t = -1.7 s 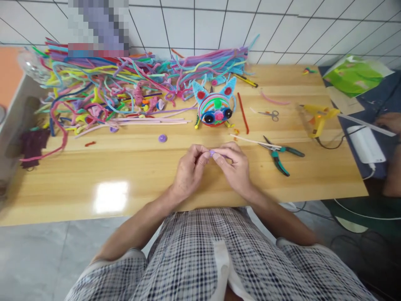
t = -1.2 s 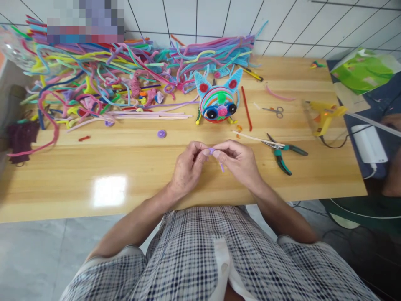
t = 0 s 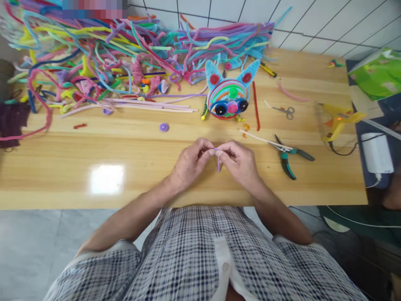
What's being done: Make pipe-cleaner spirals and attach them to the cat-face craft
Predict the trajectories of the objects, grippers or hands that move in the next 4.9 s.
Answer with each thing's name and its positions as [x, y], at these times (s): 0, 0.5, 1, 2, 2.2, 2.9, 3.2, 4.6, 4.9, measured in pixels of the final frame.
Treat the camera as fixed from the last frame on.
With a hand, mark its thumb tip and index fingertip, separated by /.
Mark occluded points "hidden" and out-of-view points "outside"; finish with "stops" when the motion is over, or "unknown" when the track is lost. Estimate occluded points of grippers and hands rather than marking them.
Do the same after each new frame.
purple pipe cleaner: [217, 151] [215, 150] [213, 147] [222, 131] stops
left hand: [215, 151]/[213, 153] [216, 147]/[211, 153] [216, 144]/[210, 150] [225, 126]/[217, 134] [224, 132]/[218, 137] [228, 134]/[219, 137] [229, 134]/[218, 137] [227, 132]/[218, 137] [225, 128]/[216, 135]
right hand: [216, 151]/[216, 155] [215, 149]/[215, 153] [211, 145]/[213, 148] [220, 127]/[221, 132] [222, 132]/[222, 135] [224, 133]/[223, 138] [225, 133]/[222, 137] [223, 132]/[225, 139] [222, 129]/[223, 138]

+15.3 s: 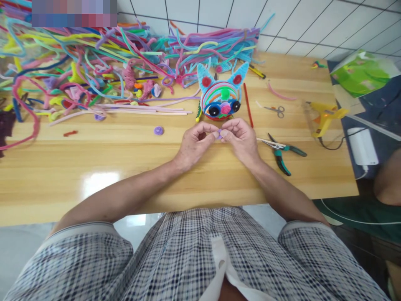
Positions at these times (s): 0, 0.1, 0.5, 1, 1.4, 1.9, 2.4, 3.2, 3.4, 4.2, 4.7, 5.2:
right hand: [218, 132]/[223, 129] [216, 133]/[222, 128] [217, 132]/[221, 131] [220, 130]/[221, 125] [218, 132]/[220, 130] [217, 132]/[220, 132] [216, 134]/[218, 135] [219, 132]/[221, 136] [218, 132]/[221, 136] [217, 135]/[218, 129] [216, 135]/[217, 135] [219, 133]/[220, 131]

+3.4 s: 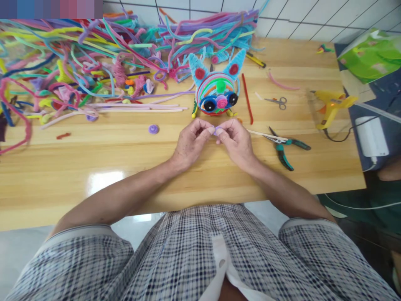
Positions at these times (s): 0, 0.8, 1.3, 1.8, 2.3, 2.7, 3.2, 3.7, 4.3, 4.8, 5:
right hand: [214, 128]/[218, 132] [214, 131]/[215, 125] [212, 131]/[214, 132] [215, 129]/[217, 127] [213, 131]/[215, 130] [213, 132]/[214, 132] [218, 128]/[220, 128] [214, 131]/[216, 128] [213, 132]/[217, 131] [212, 130]/[213, 126] [210, 134]/[211, 128]

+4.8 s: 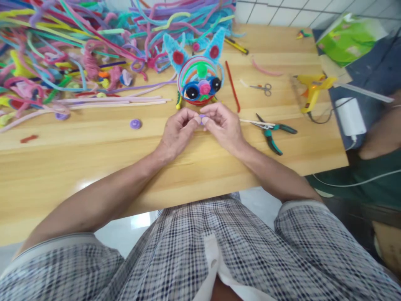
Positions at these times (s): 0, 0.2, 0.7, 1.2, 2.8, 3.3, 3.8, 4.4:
purple pipe cleaner: [202, 120] [205, 122] [205, 122] [204, 121] [205, 118] [209, 122] stops
yellow hot glue gun: [315, 87] [315, 87] [315, 87] [315, 87] hidden [261, 101] [255, 104] [253, 104]
left hand: [206, 116]/[198, 125] [208, 116]/[198, 125] [208, 118]/[200, 124] [207, 119]/[200, 126] [202, 116]/[201, 122] [205, 120]/[205, 127] [208, 122]/[207, 129] [208, 122]/[207, 130]

